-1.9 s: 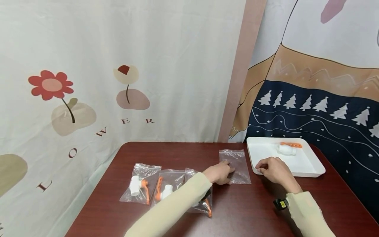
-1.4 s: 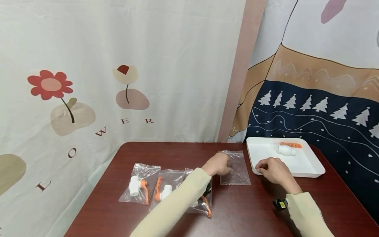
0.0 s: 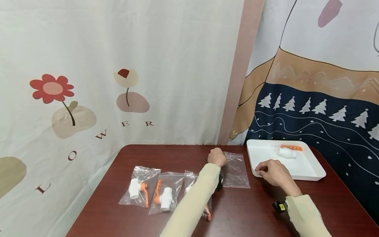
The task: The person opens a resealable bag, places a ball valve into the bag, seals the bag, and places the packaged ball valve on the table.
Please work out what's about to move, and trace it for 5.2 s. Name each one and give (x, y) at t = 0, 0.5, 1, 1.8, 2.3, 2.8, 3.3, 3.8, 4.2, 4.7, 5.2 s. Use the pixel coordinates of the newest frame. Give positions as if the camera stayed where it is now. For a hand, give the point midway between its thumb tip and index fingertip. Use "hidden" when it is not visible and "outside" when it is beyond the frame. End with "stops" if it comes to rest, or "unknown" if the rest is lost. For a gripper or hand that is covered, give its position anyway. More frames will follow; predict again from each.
clear resealable plastic bag: (235, 170) (234, 170) (232, 170) (228, 167) (226, 167) (224, 171) (223, 175) (224, 178) (222, 175) (216, 169) (221, 175)
left hand: (218, 161) (218, 159) (222, 157) (219, 153) (215, 154) (214, 160) (213, 163) (215, 166) (209, 156) (220, 170) (220, 172)
right hand: (253, 173) (253, 173) (253, 173) (251, 172) (242, 163) (230, 161) (225, 166) (224, 168) (224, 168) (221, 169) (218, 175)

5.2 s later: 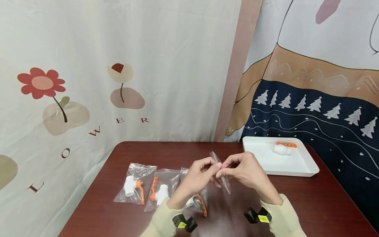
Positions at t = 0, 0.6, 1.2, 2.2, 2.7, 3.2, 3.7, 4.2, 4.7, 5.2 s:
clear resealable plastic bag: (218, 172) (216, 169) (217, 169) (212, 170) (213, 165) (213, 174) (209, 171) stops
left hand: (217, 170) (214, 172) (212, 167) (192, 170) (198, 166) (205, 165) (198, 159) stops
right hand: (214, 173) (212, 168) (213, 166) (225, 169) (225, 168) (224, 167) (224, 160) (242, 154) (258, 152) (270, 149)

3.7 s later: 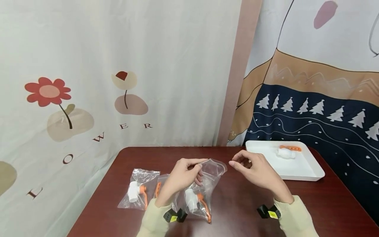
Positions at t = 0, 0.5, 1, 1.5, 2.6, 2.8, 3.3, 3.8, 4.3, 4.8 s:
white ball valve with orange handle: (287, 153) (287, 153) (287, 153) (284, 152) (283, 152) (283, 153) (281, 152) (277, 151) (269, 148) (257, 148)
right hand: (227, 164) (245, 158) (261, 156) (274, 153) (277, 154) (277, 155) (274, 152) (270, 150) (264, 146) (258, 144)

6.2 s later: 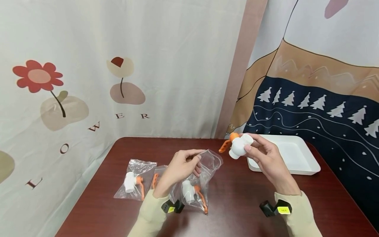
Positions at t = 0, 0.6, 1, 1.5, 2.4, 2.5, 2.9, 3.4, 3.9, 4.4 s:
clear resealable plastic bag: (207, 166) (207, 168) (205, 170) (204, 172) (204, 171) (204, 170) (205, 171) (207, 170) (211, 169) (215, 176)
white ball valve with orange handle: (238, 145) (231, 154) (221, 159) (215, 163) (213, 165) (213, 165) (213, 166) (212, 166) (211, 167) (213, 177)
right hand: (238, 141) (230, 151) (219, 157) (212, 165) (209, 167) (209, 168) (208, 168) (210, 166) (206, 177) (211, 175)

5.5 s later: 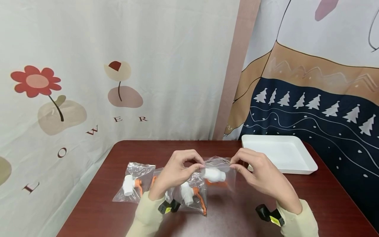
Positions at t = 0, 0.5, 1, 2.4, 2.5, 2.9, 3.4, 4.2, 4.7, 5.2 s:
left hand: (200, 167) (197, 163) (197, 160) (207, 164) (209, 165) (210, 166) (211, 168) (212, 165) (210, 163) (206, 161)
right hand: (226, 168) (226, 167) (226, 164) (215, 165) (214, 167) (212, 168) (212, 168) (214, 167) (214, 166) (218, 164)

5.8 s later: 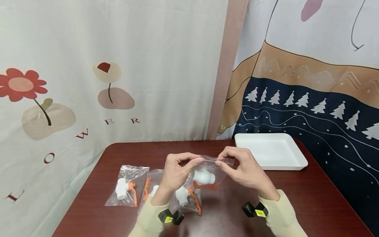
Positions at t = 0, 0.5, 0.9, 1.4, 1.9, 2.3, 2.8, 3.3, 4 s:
white ball valve with orange handle: (204, 178) (202, 176) (201, 175) (204, 179) (209, 185) (208, 185) (203, 180) (200, 177) (206, 177)
left hand: (197, 160) (194, 158) (192, 156) (198, 159) (207, 163) (206, 163) (198, 158) (193, 155) (195, 152)
right hand: (212, 164) (215, 162) (220, 161) (214, 164) (207, 167) (208, 167) (212, 165) (219, 163) (214, 162)

